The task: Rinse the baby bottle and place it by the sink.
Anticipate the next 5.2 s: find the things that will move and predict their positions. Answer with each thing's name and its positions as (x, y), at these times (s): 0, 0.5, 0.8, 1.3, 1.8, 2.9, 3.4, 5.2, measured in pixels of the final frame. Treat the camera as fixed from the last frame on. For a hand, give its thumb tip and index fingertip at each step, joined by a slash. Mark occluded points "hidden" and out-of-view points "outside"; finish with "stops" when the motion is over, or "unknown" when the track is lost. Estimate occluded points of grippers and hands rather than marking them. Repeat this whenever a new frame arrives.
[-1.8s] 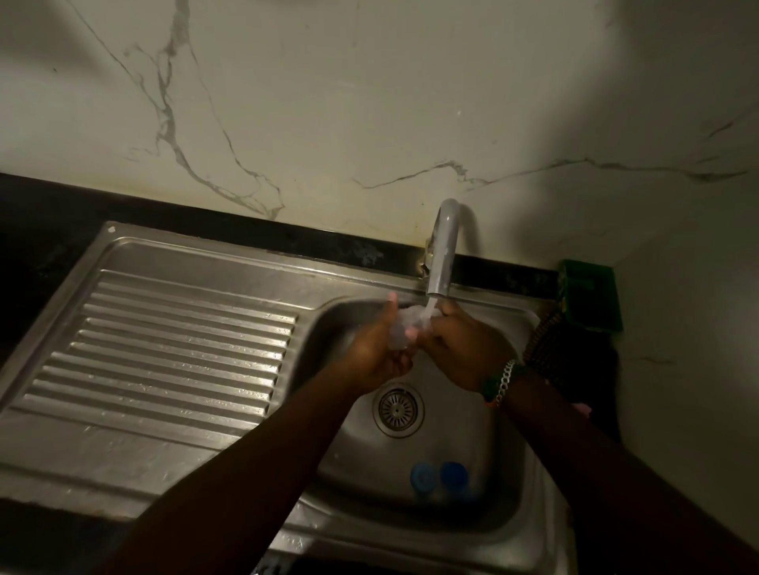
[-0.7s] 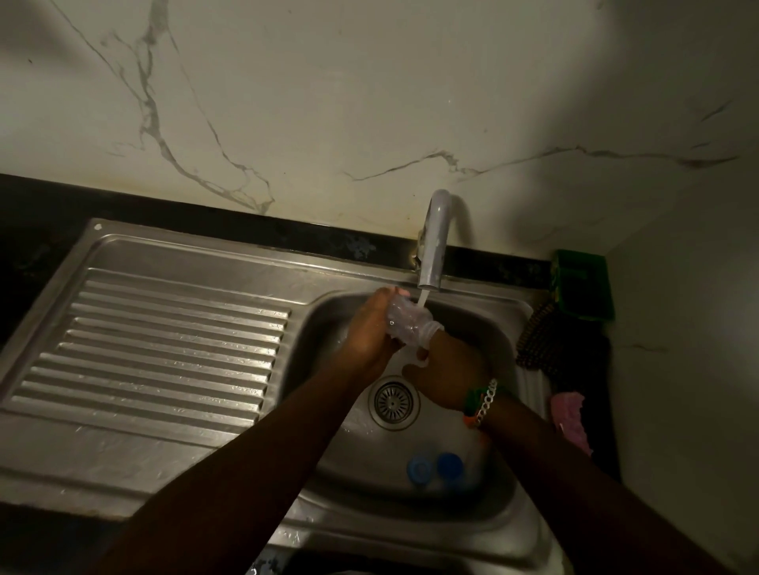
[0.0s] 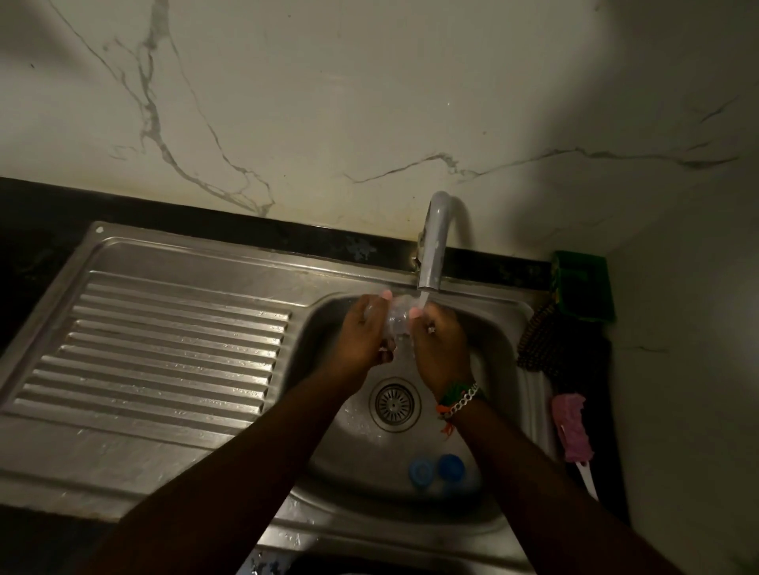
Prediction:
clear baby bottle: (402, 315) (390, 316) (404, 323) (403, 318) (400, 313) (411, 308) (416, 311) (424, 326)
left hand: (384, 294)/(391, 297) (393, 310)/(392, 301) (395, 310)/(402, 314) (408, 322)/(400, 305) (400, 309)/(397, 297) (427, 316)/(418, 287) (417, 312)/(413, 292) (421, 301)/(432, 313)
right hand: (417, 310)/(408, 328) (416, 309)/(404, 331) (418, 310)/(407, 321) (426, 304)/(416, 326) (429, 299)/(417, 328) (430, 301)/(410, 328) (427, 299)/(412, 331) (429, 298)/(417, 301)

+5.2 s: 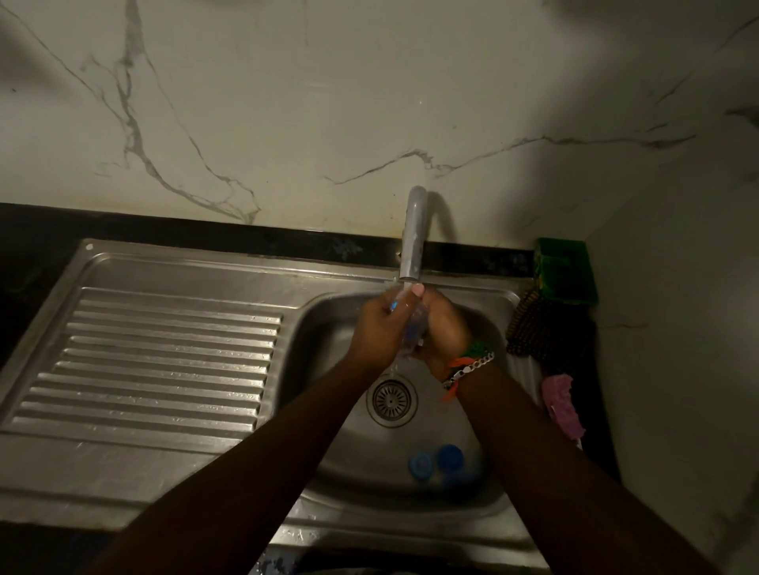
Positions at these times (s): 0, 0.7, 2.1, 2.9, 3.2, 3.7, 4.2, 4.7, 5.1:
clear baby bottle: (410, 317) (397, 322) (395, 310) (396, 306) (391, 301) (389, 324) (371, 314) (395, 326) (435, 382)
left hand: (405, 293)/(417, 303) (383, 281)/(412, 297) (382, 285)/(403, 308) (381, 287)/(401, 293) (374, 284)/(392, 290) (370, 305)/(387, 320) (389, 317)/(365, 292) (406, 344)/(373, 277) (280, 395)/(255, 369)
right hand: (413, 288)/(403, 294) (412, 300)/(393, 313) (410, 336)/(403, 298) (412, 358)/(403, 304) (396, 328)/(393, 319) (410, 269)/(405, 248) (422, 279)/(412, 249) (387, 358)/(384, 308) (415, 404)/(430, 372)

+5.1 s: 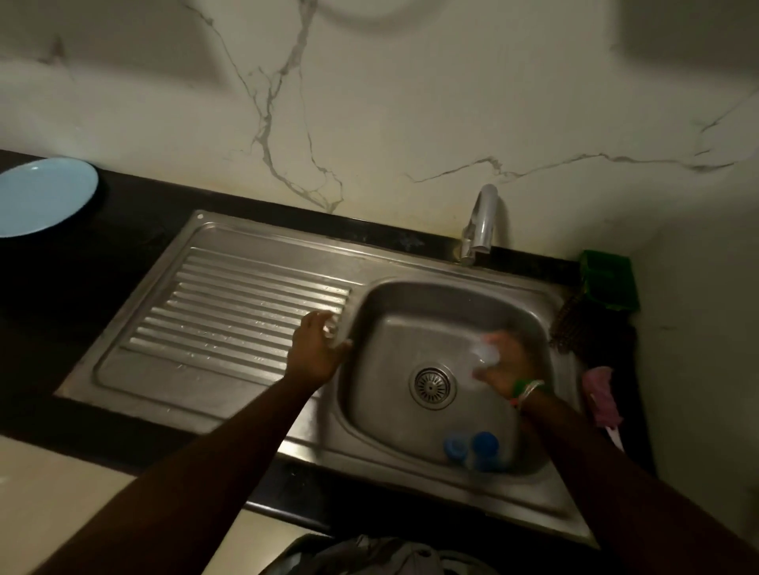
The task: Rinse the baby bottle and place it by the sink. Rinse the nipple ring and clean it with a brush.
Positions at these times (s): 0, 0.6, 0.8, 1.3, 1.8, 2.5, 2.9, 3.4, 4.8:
clear baby bottle: (484, 354) (283, 287) (206, 280) (182, 284) stops
blue nipple ring: (457, 447) (457, 447) (457, 447) (457, 447) (457, 447) (457, 447) (450, 446) (431, 365) (464, 282)
left hand: (351, 344)/(331, 322) (216, 339)/(174, 320) (215, 339)/(171, 323) (217, 341)/(173, 327) (218, 341)/(175, 328) (361, 394)/(349, 344) (366, 397)/(348, 344) (432, 369)/(416, 347) (483, 283)/(472, 263)
right hand: (466, 369)/(480, 346) (268, 309)/(278, 271) (204, 302)/(198, 261) (187, 301)/(172, 266) (191, 302)/(177, 260) (449, 438)/(446, 426) (451, 444)/(453, 439) (439, 373)/(443, 367) (489, 285)/(473, 271)

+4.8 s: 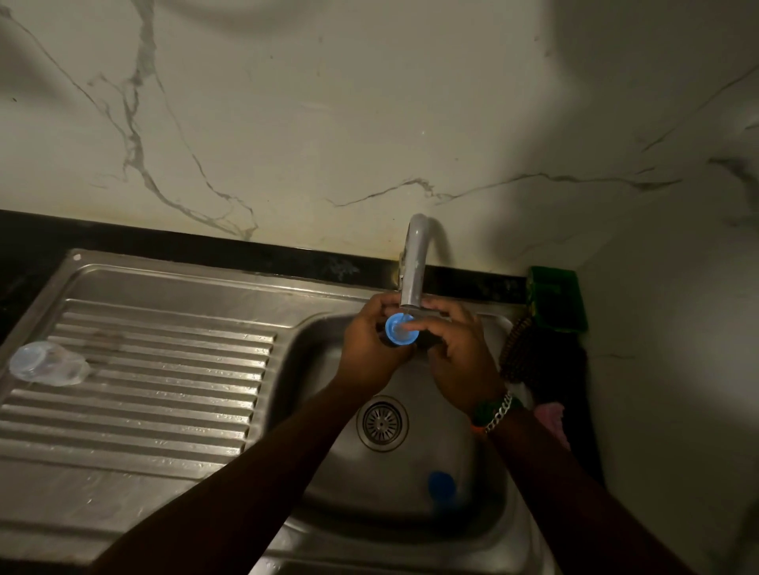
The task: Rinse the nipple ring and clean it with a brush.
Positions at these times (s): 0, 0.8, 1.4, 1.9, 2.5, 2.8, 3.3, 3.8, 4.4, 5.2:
blue nipple ring: (401, 328) (416, 324) (400, 328) (405, 325) (401, 319) (401, 315) (408, 323) stops
left hand: (420, 337)/(407, 311) (400, 313)/(423, 318) (387, 310)/(416, 325) (393, 313)/(405, 315) (387, 302)/(403, 311) (385, 299)/(404, 314) (398, 310)/(411, 315) (386, 302)/(413, 333) (399, 310)/(411, 328) (397, 314)/(404, 314)
right hand: (427, 340)/(408, 321) (418, 350)/(419, 314) (406, 359)/(402, 319) (401, 372)/(401, 321) (420, 365)/(416, 326) (425, 364)/(426, 329) (409, 364)/(410, 324) (422, 336)/(420, 335) (402, 331)/(417, 344) (416, 315)/(418, 308)

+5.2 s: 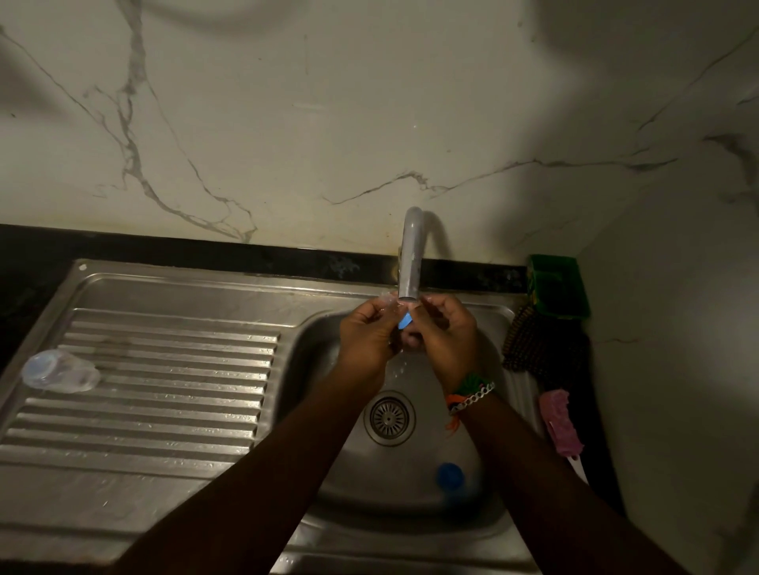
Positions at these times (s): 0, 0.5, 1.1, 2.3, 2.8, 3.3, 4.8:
left hand: (396, 307)/(403, 307) (390, 306)/(403, 302) (390, 315)/(403, 306) (394, 315)/(397, 289) (394, 314)/(401, 305) (381, 300)/(416, 318) (384, 303)/(408, 311)
right hand: (415, 308)/(416, 301) (407, 302)/(413, 304) (412, 308)/(414, 312) (414, 305)/(416, 302) (417, 312)/(415, 308) (417, 308)/(411, 309) (420, 328)/(413, 306)

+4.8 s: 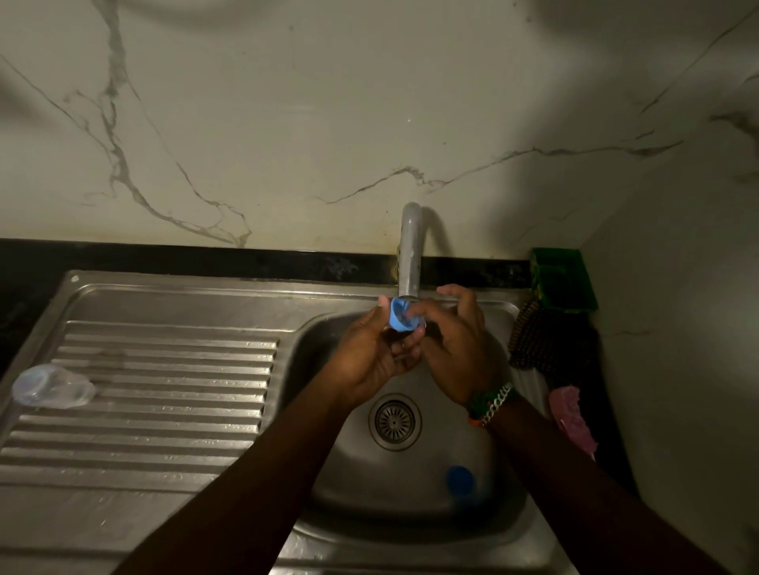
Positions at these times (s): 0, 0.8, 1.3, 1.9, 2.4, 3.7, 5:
blue nipple ring: (406, 314) (409, 315) (408, 321) (409, 318) (401, 320) (422, 358) (432, 393)
pink sponge bottle brush: (573, 421) (573, 421) (573, 421) (573, 421) (573, 421) (573, 421) (472, 411)
left hand: (384, 303)/(409, 310) (388, 307)/(412, 311) (390, 306)/(413, 310) (392, 307)/(416, 308) (386, 300)/(415, 321) (419, 346)/(420, 339) (426, 380)/(441, 366)
right hand: (422, 328)/(414, 305) (432, 350)/(418, 309) (418, 347)/(409, 308) (418, 347)/(409, 313) (419, 345)/(404, 316) (504, 371)/(510, 344) (458, 413)/(441, 373)

